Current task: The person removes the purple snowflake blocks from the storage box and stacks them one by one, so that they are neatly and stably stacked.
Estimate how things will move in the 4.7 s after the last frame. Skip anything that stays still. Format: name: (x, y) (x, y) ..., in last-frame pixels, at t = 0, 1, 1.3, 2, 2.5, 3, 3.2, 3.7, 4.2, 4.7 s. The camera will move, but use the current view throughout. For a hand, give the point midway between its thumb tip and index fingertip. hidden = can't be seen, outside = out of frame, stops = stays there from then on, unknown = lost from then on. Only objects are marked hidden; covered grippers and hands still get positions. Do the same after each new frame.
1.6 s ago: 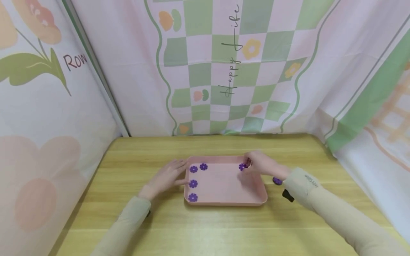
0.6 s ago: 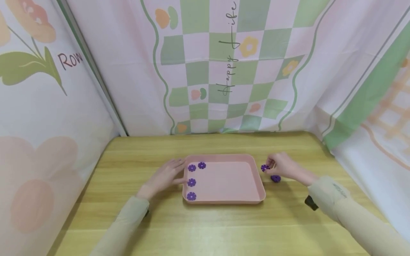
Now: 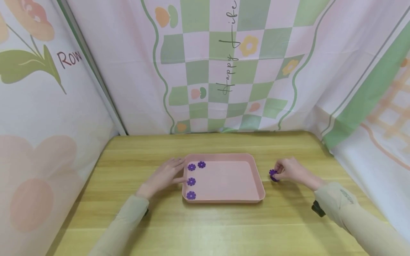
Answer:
right hand: (283, 176) (285, 179) (285, 178) (276, 167) (259, 162) (244, 162) (238, 162) (227, 163) (217, 165) (214, 167)

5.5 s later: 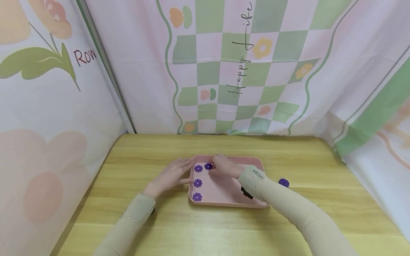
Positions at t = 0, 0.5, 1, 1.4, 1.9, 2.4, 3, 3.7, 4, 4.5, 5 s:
purple snowflake block: (208, 166) (210, 170) (210, 170) (210, 170) (210, 172) (214, 171) (221, 171) (233, 171) (238, 170) (250, 169) (263, 170)
right hand: (219, 171) (219, 171) (220, 171) (219, 171) (220, 173) (225, 173) (231, 173) (242, 173) (249, 173) (261, 171) (273, 173)

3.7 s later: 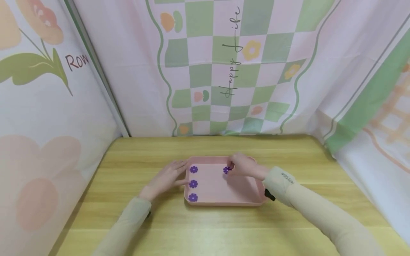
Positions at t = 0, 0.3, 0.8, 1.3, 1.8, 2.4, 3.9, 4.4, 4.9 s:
purple snowflake block: (227, 170) (232, 169) (244, 168) (256, 168) (268, 171) (276, 176) (277, 179) stops
right hand: (237, 171) (243, 172) (254, 169) (266, 170) (278, 173) (286, 179) (282, 174) (272, 171) (262, 170)

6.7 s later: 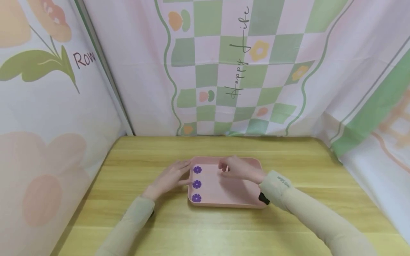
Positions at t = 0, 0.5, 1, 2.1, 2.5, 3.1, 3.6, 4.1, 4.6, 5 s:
right hand: (229, 172) (220, 174) (214, 171) (205, 168) (204, 168) (204, 167) (204, 168) (205, 169) (208, 174) (209, 174)

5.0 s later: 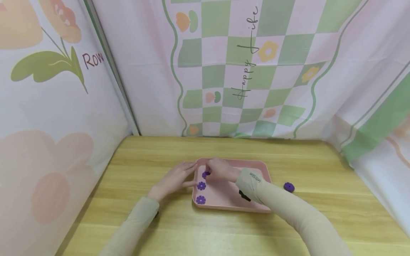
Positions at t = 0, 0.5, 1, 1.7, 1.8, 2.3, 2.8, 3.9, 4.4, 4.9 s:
purple snowflake block: (206, 174) (211, 175) (223, 173) (242, 172) (244, 172) (256, 172) (269, 172) (289, 184) stops
right hand: (214, 176) (221, 176) (233, 175) (250, 176) (253, 175) (267, 175) (280, 176) (300, 186) stops

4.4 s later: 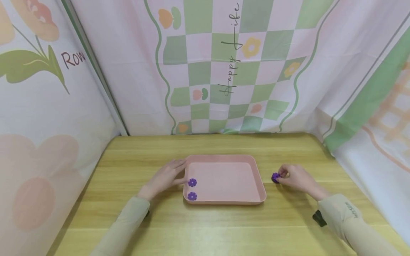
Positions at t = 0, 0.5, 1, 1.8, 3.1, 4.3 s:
right hand: (286, 178) (286, 177) (277, 172) (259, 173) (227, 177) (207, 179)

